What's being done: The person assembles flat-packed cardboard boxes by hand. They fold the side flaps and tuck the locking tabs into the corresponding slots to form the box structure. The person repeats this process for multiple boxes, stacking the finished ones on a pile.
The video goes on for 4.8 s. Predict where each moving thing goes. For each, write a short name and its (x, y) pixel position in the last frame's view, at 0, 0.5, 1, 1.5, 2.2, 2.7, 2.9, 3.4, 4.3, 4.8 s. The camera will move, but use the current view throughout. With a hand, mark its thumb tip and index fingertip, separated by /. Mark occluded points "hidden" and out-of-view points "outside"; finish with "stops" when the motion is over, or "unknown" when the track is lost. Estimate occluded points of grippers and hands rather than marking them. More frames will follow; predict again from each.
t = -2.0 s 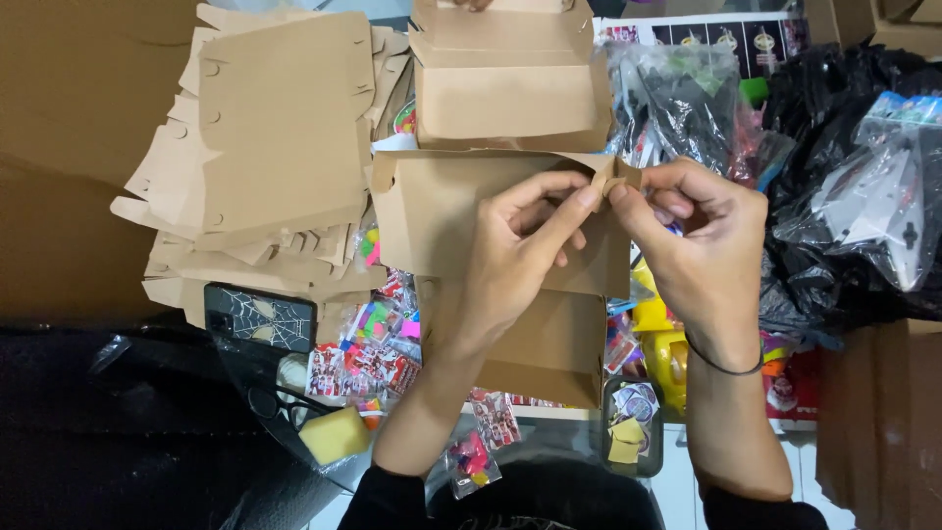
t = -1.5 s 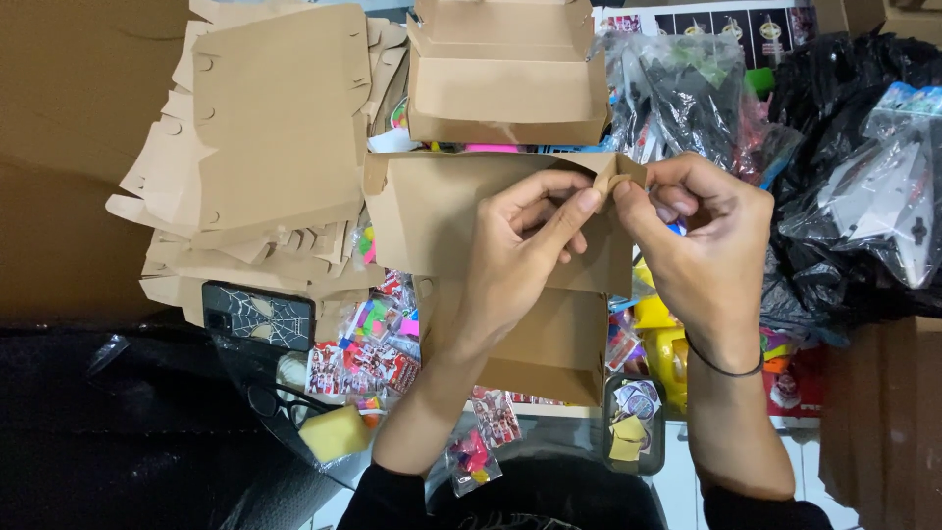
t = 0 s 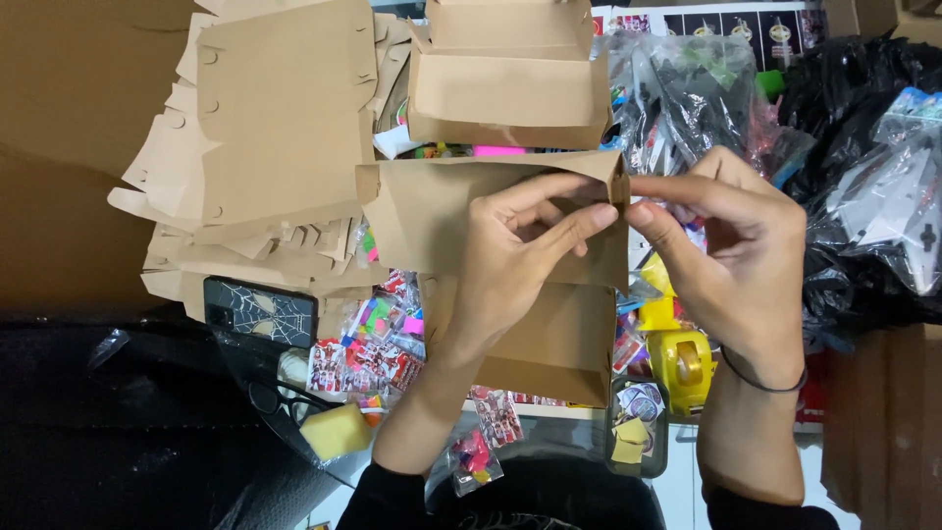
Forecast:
brown cardboard box with hinged lid: (511, 277) (512, 276) (514, 279) (511, 280) (513, 281) (512, 292) (513, 295) (514, 292) (551, 272) (576, 297)
left hand: (610, 214)/(607, 190) (614, 209)/(604, 177) (604, 206)/(615, 196) (615, 220)/(621, 202) (617, 216)/(586, 156) (622, 214)/(626, 201) (621, 214)/(628, 206) (620, 239)/(642, 185) (427, 189)/(443, 138) (498, 217)/(503, 184)
right hand: (627, 207)/(630, 175) (628, 198)/(629, 176) (621, 211)/(632, 157) (623, 207)/(630, 161) (637, 182)/(632, 158) (647, 179)/(648, 168) (649, 180)/(648, 172) (624, 226)/(616, 171) (708, 143)/(782, 83) (583, 262)/(580, 225)

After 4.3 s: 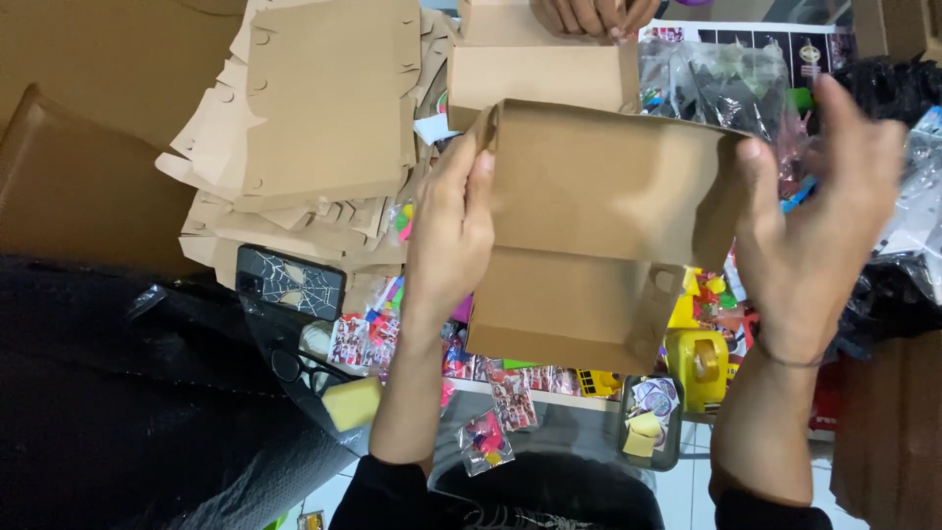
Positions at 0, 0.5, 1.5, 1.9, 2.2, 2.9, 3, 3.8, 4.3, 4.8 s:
brown cardboard box with hinged lid: (589, 246) (618, 261) (630, 267) (629, 267) (630, 268) (633, 271) (634, 272) (636, 274) (633, 283) (634, 286)
left hand: (483, 156)/(498, 112) (551, 181)/(557, 153) (606, 196)/(606, 184) (611, 199)/(610, 185) (612, 196)/(608, 190) (614, 204)/(610, 189) (617, 206)/(616, 193) (642, 222)/(631, 182) (639, 216)/(641, 152) (642, 223)/(646, 154)
right hand: (747, 133)/(822, 78) (629, 228)/(623, 199) (632, 211)/(639, 211) (635, 213)/(639, 211) (641, 212)/(647, 224) (651, 209)/(647, 229) (646, 211)/(652, 241) (660, 199)/(662, 231) (647, 200)/(640, 223) (639, 215)/(642, 232)

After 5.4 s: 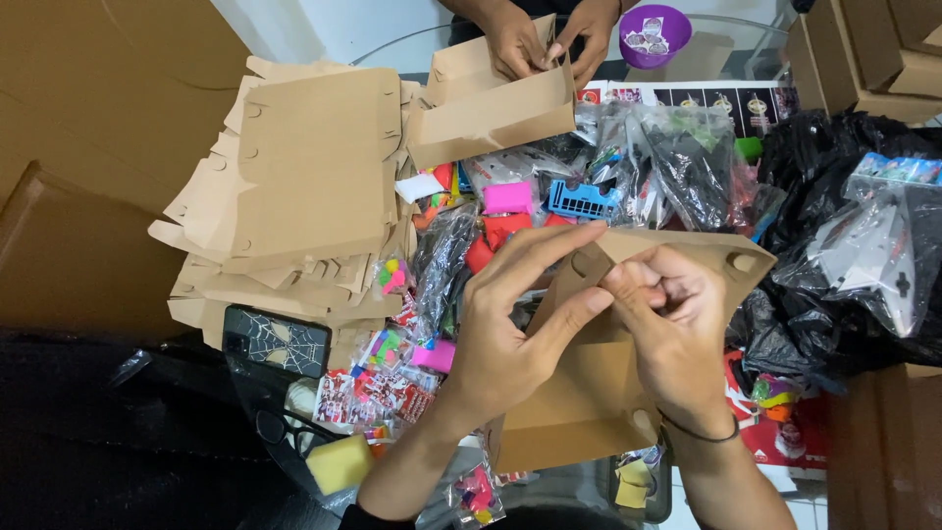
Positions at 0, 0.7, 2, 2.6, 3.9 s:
brown cardboard box with hinged lid: (601, 342) (594, 341) (597, 335) (597, 326) (532, 289)
left hand: (606, 294)/(598, 229) (593, 290)/(592, 227) (596, 293)/(595, 232) (557, 272)/(564, 221) (437, 206)/(428, 159)
right hand: (606, 268)/(631, 307) (602, 273)/(634, 321) (599, 275)/(661, 332) (568, 309)/(564, 268) (699, 213)/(679, 172)

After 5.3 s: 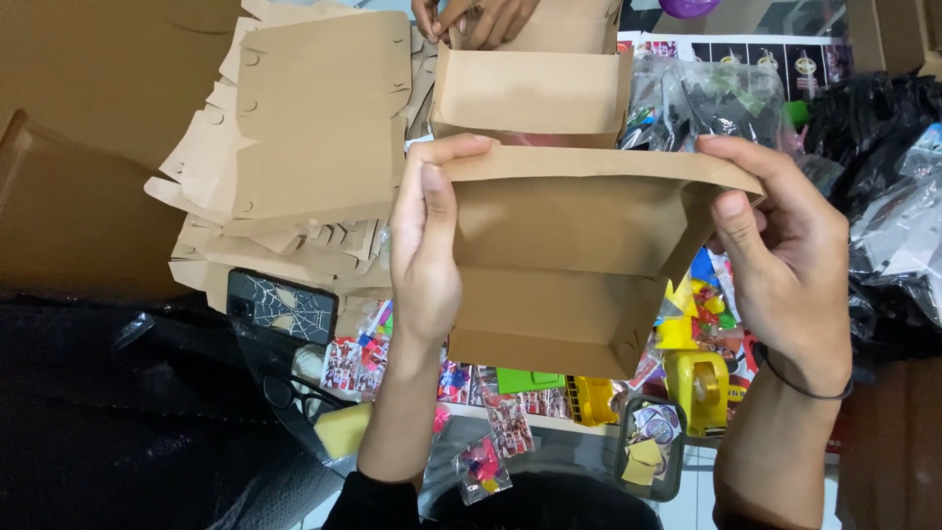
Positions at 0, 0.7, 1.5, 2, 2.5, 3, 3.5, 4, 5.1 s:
brown cardboard box with hinged lid: (571, 265) (576, 264) (570, 268) (547, 280) (543, 302) stops
left hand: (432, 167)/(484, 151) (462, 173)/(490, 149) (437, 166)/(482, 165) (430, 153)/(450, 135) (340, 208)/(340, 167) (370, 378)/(382, 314) outside/(582, 516) (366, 373)/outside outside
right hand: (722, 195)/(705, 146) (739, 185)/(715, 146) (721, 197)/(704, 152) (666, 194)/(655, 148) (721, 240)/(723, 184) (826, 464)/(867, 420) outside outside/(532, 479) (800, 489)/(781, 483)

